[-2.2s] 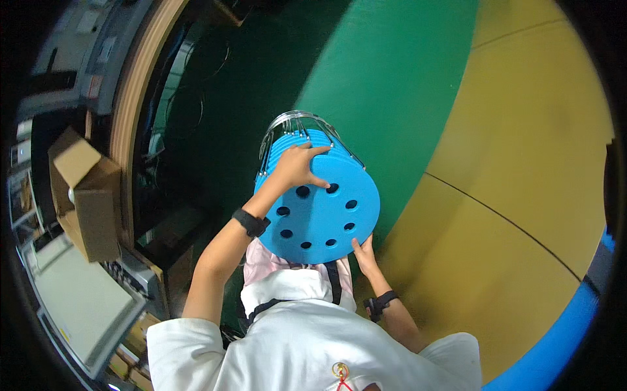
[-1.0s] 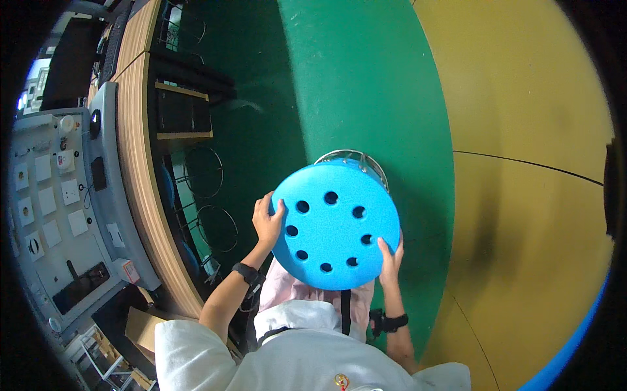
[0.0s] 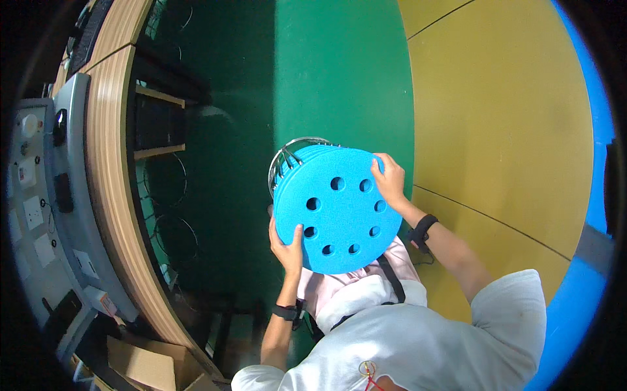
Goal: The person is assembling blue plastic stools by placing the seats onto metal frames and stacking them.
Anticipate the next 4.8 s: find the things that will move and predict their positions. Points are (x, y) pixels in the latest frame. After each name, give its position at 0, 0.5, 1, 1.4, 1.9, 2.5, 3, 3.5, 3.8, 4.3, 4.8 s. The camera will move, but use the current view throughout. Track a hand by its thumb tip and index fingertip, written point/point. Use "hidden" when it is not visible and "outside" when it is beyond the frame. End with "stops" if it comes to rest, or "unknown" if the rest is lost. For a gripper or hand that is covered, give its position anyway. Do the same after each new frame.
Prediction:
stack of blue stools: (336, 205) (362, 191) (379, 171) (374, 159) (342, 102) (374, 81) (393, 62) (414, 34) (422, 32) (409, 25) outside
left hand: (300, 224)/(278, 215) (342, 173)/(319, 154) (393, 128)/(390, 105) (364, 125)/(363, 103) (287, 143)/(268, 132) (354, 122)/(332, 133) (371, 102)/(343, 109) (389, 37)/(361, 39) (414, 18)/(384, 10) (428, 11)/outside outside
right hand: (373, 158)/(376, 153) (416, 179)/(415, 180) (419, 213)/(407, 202) (432, 197)/(418, 191) (381, 52)/(377, 59) (335, 34)/(344, 41) (377, 19)/(380, 22) (420, 12)/(419, 15) (450, 42)/(447, 43) (443, 71)/(435, 71) (423, 21)/(413, 28)

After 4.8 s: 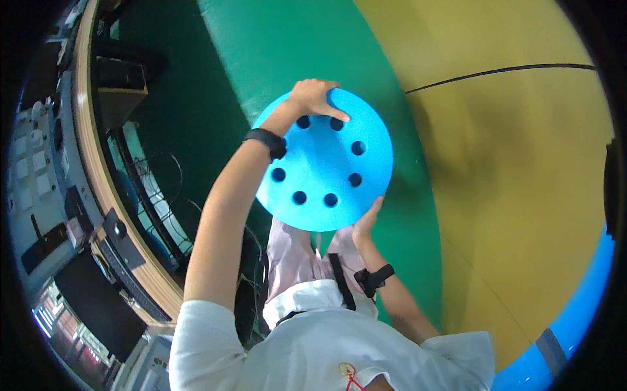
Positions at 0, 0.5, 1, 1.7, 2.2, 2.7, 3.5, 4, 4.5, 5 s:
stack of blue stools: (321, 159) (320, 174) (291, 153) (239, 91) (243, 93) (253, 70) (276, 36) (227, 10) outside outside
left hand: (345, 119)/(337, 88) (329, 137)/(327, 108) (277, 121)/(266, 99) (223, 153)/(222, 153) (217, 148)/(222, 154) (228, 108)/(214, 121) (259, 12)/(248, 4) outside outside (153, 17)/(159, 18)
right hand: (381, 196)/(375, 181) (386, 198)/(373, 191) (370, 153)/(360, 150) (212, 42)/(222, 38) (228, 49)/(233, 40) (284, 25)/(285, 20) (345, 63)/(352, 71) outside/(299, 3) outside outside

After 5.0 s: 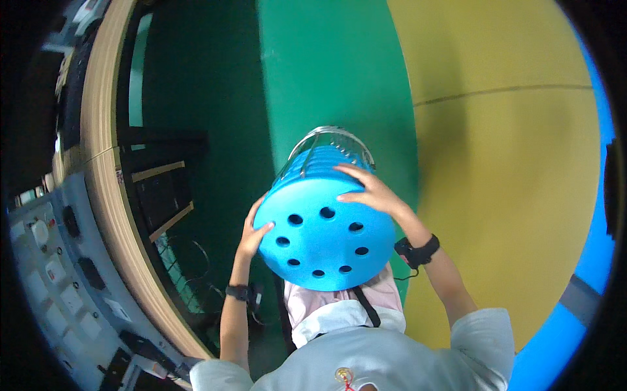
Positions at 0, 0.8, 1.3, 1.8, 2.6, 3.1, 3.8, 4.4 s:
stack of blue stools: (324, 218) (332, 190) (346, 167) (363, 126) (345, 66) (345, 33) (326, 17) (359, 1)
left hand: (276, 229)/(267, 202) (297, 225)/(277, 222) (321, 195)/(291, 189) (372, 96)/(352, 77) (365, 35)/(367, 31) (320, 13)/(314, 9) (283, 17)/(271, 27) outside
right hand: (336, 199)/(334, 169) (324, 155)/(306, 145) (364, 131)/(346, 120) (409, 133)/(399, 126) (390, 101)/(394, 106) (385, 19)/(382, 19) outside (397, 4)/(392, 8)

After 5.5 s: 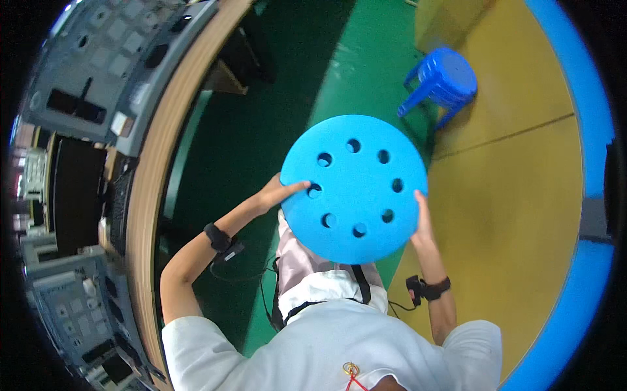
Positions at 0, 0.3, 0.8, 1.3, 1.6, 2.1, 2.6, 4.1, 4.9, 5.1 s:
blue stool with metal frame: (354, 189) (269, 211) (73, 271) (155, 257) (184, 249) (209, 232) (220, 227) (187, 226) (230, 227) (226, 229)
left hand: (312, 186)/(303, 170) (235, 222)/(243, 182) (122, 290)/(130, 262) (185, 297)/(183, 286) (211, 281)/(208, 274) (225, 255)/(225, 250) (234, 244)/(227, 243) (155, 253)/(152, 268) (218, 244)/(223, 247) (218, 236)/(221, 234)
right hand: (419, 189)/(407, 188) (453, 163)/(429, 151) (134, 186)/(166, 143) (186, 208)/(197, 192) (210, 207)/(218, 195) (230, 203)/(234, 196) (249, 194)/(252, 186) (160, 81)/(161, 75) (240, 211)/(251, 194) (237, 202)/(243, 197)

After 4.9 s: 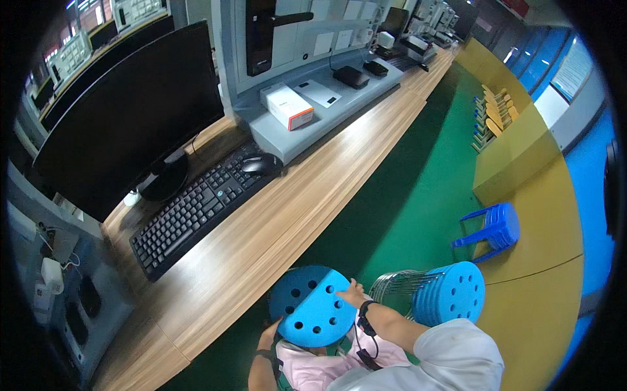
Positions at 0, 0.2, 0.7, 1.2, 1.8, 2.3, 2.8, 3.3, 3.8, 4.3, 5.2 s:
blue stool with metal frame: (312, 305) (312, 307) (325, 327) (493, 315) (421, 247) (370, 233) (365, 218) (337, 185) (326, 160) stops
blue stool with metal frame: hidden hidden hidden hidden (324, 308) (324, 308) (324, 308) (324, 308) (338, 304) (297, 262) (264, 195)
left hand: (279, 317)/(272, 318) (285, 308)/(277, 304) (284, 329)/(266, 321) (432, 347)/(399, 301) (374, 245)/(360, 222) (328, 241)/(320, 231) (368, 200)/(375, 192) (367, 194)/(377, 164) (364, 195)/(374, 167) (366, 192)/(373, 160) (362, 185)/(370, 148)
right hand: (332, 292)/(346, 278) (339, 283)/(340, 279) (359, 301)/(361, 298) (503, 278)/(496, 276) (444, 243)/(440, 241) (392, 237)/(391, 231) (372, 241)/(371, 245) (339, 199)/(343, 197) (348, 298)/(339, 290) (293, 244)/(290, 246) (286, 178)/(292, 179)

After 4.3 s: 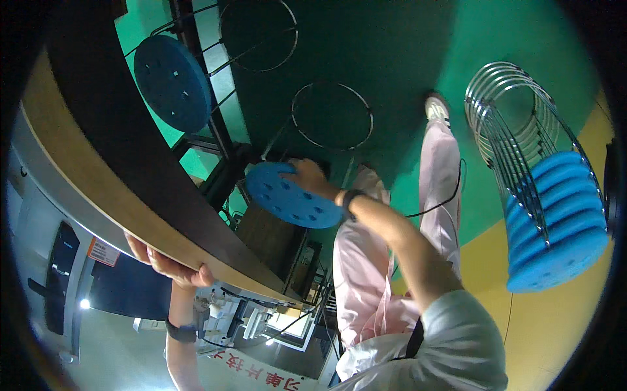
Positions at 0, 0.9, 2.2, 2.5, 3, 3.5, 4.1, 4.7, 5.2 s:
stack of blue stools: (549, 210) (549, 210) (549, 210) (549, 210) (501, 223) (488, 191) (513, 199) (535, 151) (593, 151)
blue stool with metal frame: (294, 195) (207, 173) hidden hidden hidden hidden hidden hidden hidden
left hand: (208, 268)/(143, 246) (193, 305)/(136, 294) (181, 215)/(140, 190) (171, 201)/(127, 191) (515, 260)/(543, 208) (500, 207)/(514, 162) (497, 203)/(499, 143) (468, 205)/(438, 172) (587, 218)/(551, 146)
right hand: (278, 175)/(284, 163) (201, 114)/(210, 92) (449, 183)/(456, 164) (468, 294)/(470, 281) (512, 292)/(529, 284) (512, 247)/(527, 237) (548, 260)/(568, 250) unknown

